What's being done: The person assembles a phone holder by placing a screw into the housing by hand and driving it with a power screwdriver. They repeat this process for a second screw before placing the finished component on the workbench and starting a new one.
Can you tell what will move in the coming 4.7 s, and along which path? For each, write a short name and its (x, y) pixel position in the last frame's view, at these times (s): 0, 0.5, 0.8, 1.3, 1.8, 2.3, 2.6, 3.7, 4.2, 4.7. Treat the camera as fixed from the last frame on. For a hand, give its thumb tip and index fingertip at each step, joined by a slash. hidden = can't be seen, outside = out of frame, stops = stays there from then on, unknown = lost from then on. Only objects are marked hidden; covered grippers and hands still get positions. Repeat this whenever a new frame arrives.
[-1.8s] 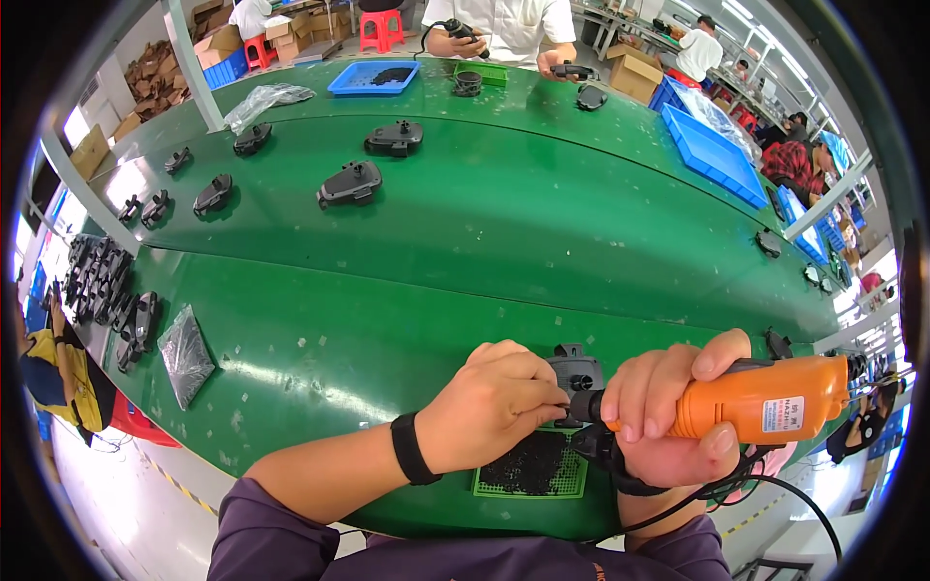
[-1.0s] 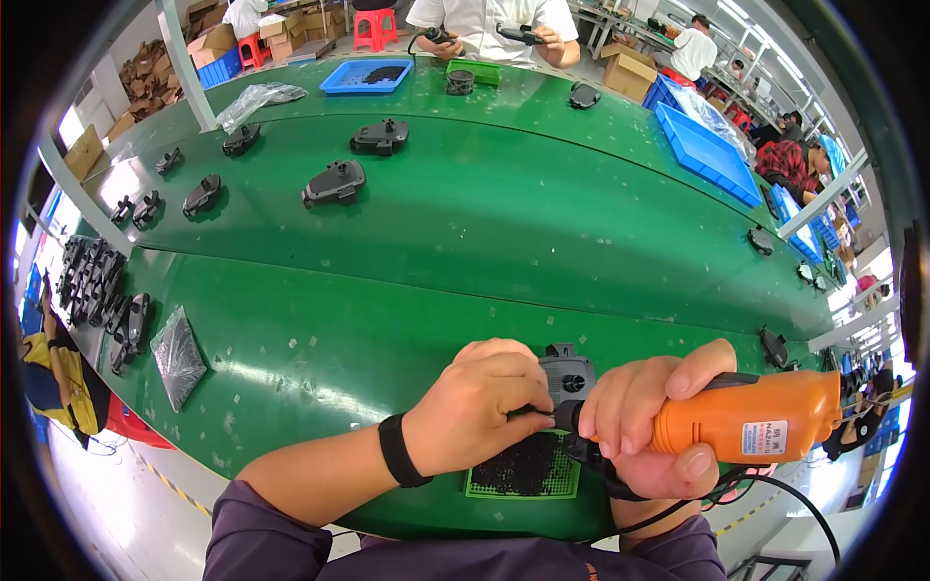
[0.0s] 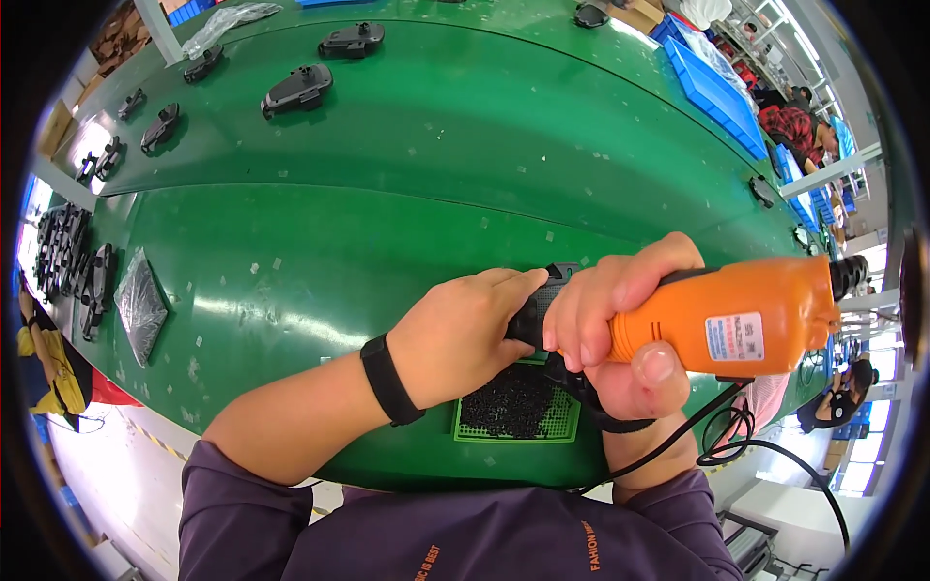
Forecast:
orange power screwdriver: (695, 317) (690, 319) (700, 344) (679, 318) (666, 320) (652, 307) (645, 320) (776, 433) (789, 425) (787, 425)
black phone holder: (546, 308) (550, 303) (548, 307) (541, 305) (535, 310) (529, 308) (528, 315) (565, 317) stops
left hand: (522, 345)/(539, 274) (523, 341)/(540, 273) (522, 345)/(539, 276) (519, 347)/(533, 288) (518, 344)/(531, 287) (514, 345)/(527, 286) (512, 346)/(515, 298) (515, 407)/(517, 397) (553, 398)/(563, 389) (550, 399)/(558, 389)
right hand: (656, 360)/(628, 277) (658, 356)/(626, 253) (681, 394)/(648, 235) (656, 360)/(628, 269) (642, 357)/(612, 261) (625, 343)/(595, 275) (622, 363)/(599, 259) (743, 477)/(751, 382) (776, 479)/(784, 389) (784, 482)/(791, 390)

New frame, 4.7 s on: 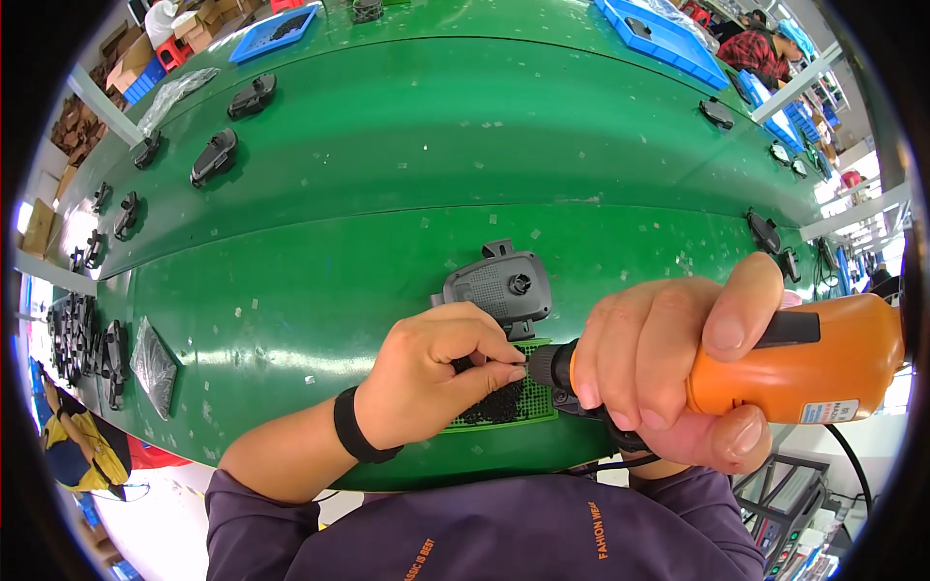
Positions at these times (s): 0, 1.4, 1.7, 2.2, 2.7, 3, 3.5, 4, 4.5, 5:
orange power screwdriver: (734, 363) (703, 255) hidden hidden hidden (697, 237) (703, 249) (738, 301) (719, 290) (733, 315)
black phone holder: (496, 290) (516, 263) (514, 242) (529, 232) (543, 223) (524, 254) (534, 254) (530, 246) stops
left hand: (502, 375)/(503, 363) (514, 327)/(518, 313) (528, 284)/(511, 281) (543, 239)/(550, 219) (551, 261)/(537, 255) (503, 299)/(513, 290) (511, 297)/(521, 288) (504, 304)/(504, 289) (493, 295)/(490, 278) (492, 301)/(494, 282)
right hand: (745, 443)/(733, 314) (682, 263)/(672, 210) unknown

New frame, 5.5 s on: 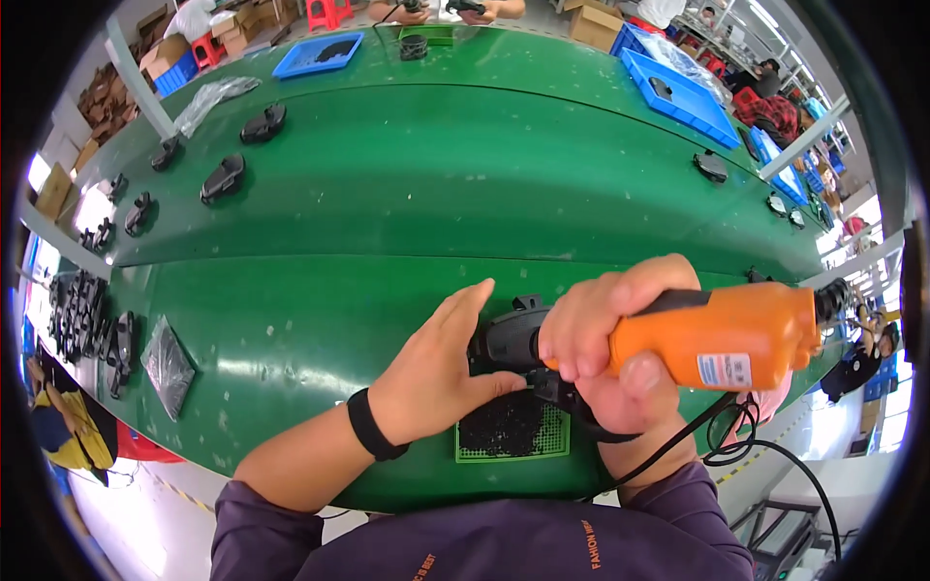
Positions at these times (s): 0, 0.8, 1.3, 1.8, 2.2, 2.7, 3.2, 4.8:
orange power screwdriver: (683, 337) (647, 290) (690, 318) (703, 336) (716, 277) (644, 195) (639, 214) (653, 219)
right hand: (635, 368)/(624, 281) (556, 296)/(560, 244) (649, 334)/(632, 254) (656, 360)/(636, 267) (661, 291)/(622, 221) (543, 206)/(527, 183) (541, 220)/(532, 205) (538, 244)/(528, 218)

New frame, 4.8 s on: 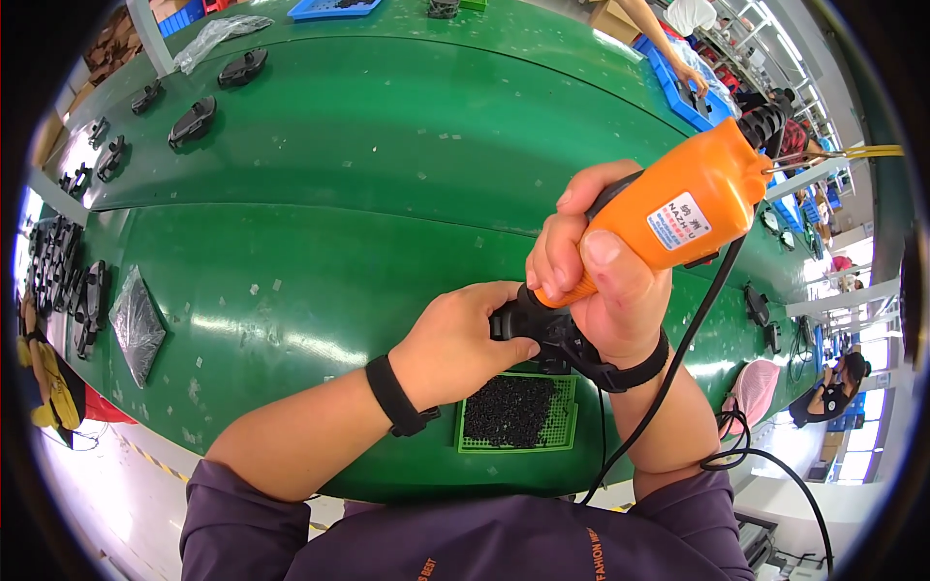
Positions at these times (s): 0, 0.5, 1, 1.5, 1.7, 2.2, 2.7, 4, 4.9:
orange power screwdriver: (654, 215) (643, 228) (523, 201) (521, 436) (521, 436) (521, 436) (521, 436) (521, 436) (767, 462)
black phone holder: (535, 325) (537, 325) (512, 322) (388, 128) (349, 127) stops
black phone holder: (757, 305) (757, 305) (757, 305) (751, 301) (744, 303) (629, 222) (504, 214) (561, 323) (556, 309)
left hand: (532, 351)/(520, 313) (530, 348)/(524, 309) (489, 346)/(505, 287) (365, 155)/(359, 116) (330, 144)/(317, 112) (504, 235)/(495, 170) (485, 223)/(483, 186) (519, 350)/(546, 323) (509, 405)/(516, 392)
right hand: (596, 227)/(571, 196) (554, 257)/(561, 228) (740, 410)/(748, 267) (736, 277)/(750, 269) (741, 308)/(752, 298) (684, 236)/(683, 234) (578, 238)/(582, 222) (584, 307)/(569, 288) (763, 508)/(805, 403)

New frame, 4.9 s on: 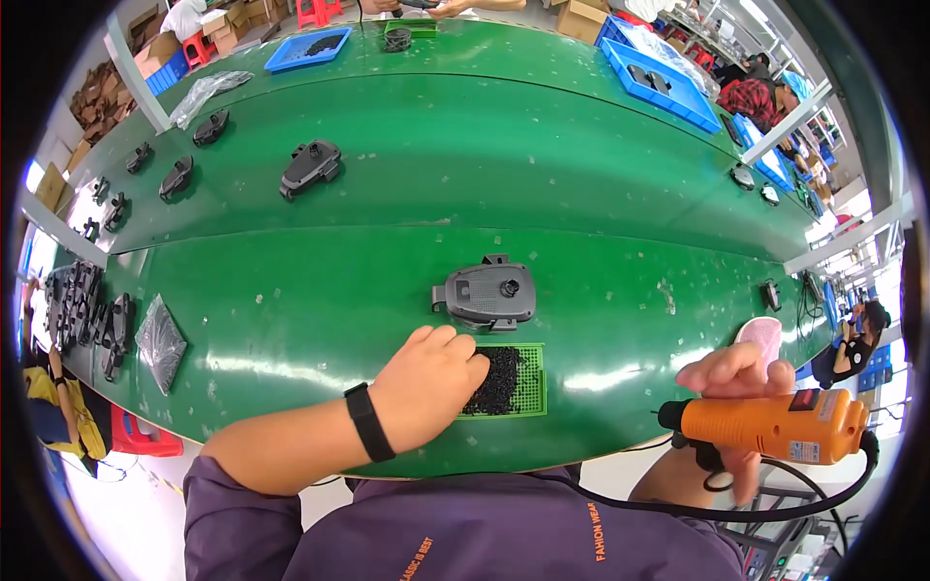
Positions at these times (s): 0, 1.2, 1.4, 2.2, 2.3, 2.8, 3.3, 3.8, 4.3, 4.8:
orange power screwdriver: (763, 424) (644, 213) (691, 235) (686, 301) (690, 311) (699, 320) (700, 328) (706, 281) (664, 220) (645, 218)
black phone holder: (490, 293) (490, 293) (490, 293) (490, 293) (490, 293) (490, 293) (490, 293) (514, 284) stops
left hand: (471, 385)/(475, 373) (523, 388)/(515, 378) (504, 386)/(500, 376) (498, 353)/(494, 340) (498, 356)/(494, 341) (511, 361)/(500, 350) (509, 361)/(501, 347) (507, 338)/(498, 325) (494, 332)/(487, 325) (488, 324)/(488, 317)
right hand: (743, 470)/(769, 340) (664, 233)/(640, 170) (720, 246)/(695, 189) (672, 318)/(623, 249) (650, 318)/(613, 247) (670, 325)/(635, 250) (680, 331)/(650, 258) (671, 251)/(653, 209) (609, 188)/(605, 178) (591, 193)/(591, 194)

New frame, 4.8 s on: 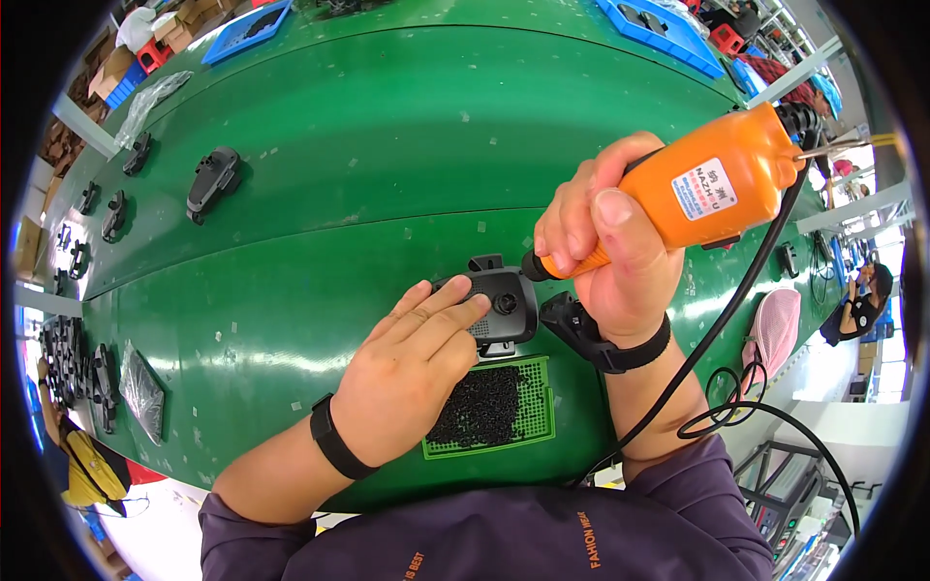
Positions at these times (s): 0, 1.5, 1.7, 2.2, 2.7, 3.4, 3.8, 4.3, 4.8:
orange power screwdriver: (671, 196) (759, 337) (762, 345) (695, 250) (650, 260) (605, 289) (743, 348) (820, 366) (822, 385)
black phone holder: (487, 306) (515, 299) (515, 299) (518, 297) (519, 293) (519, 302) (524, 302) stops
left hand: (458, 355)/(456, 348) (498, 357)/(483, 352) (502, 354)/(490, 351) (503, 343)/(506, 255) (507, 341)/(510, 262) (508, 339)/(504, 289) (505, 328)/(500, 266) (514, 410)/(512, 400) (545, 397)/(547, 389)
right hand: (602, 182)/(599, 176) (782, 412)/(721, 238) (785, 424)/(720, 240) (664, 279)/(588, 170) (562, 304)/(543, 228) (544, 310)/(535, 238) (739, 381)/(665, 221) (805, 410)/(790, 291) (820, 446)/(809, 340)

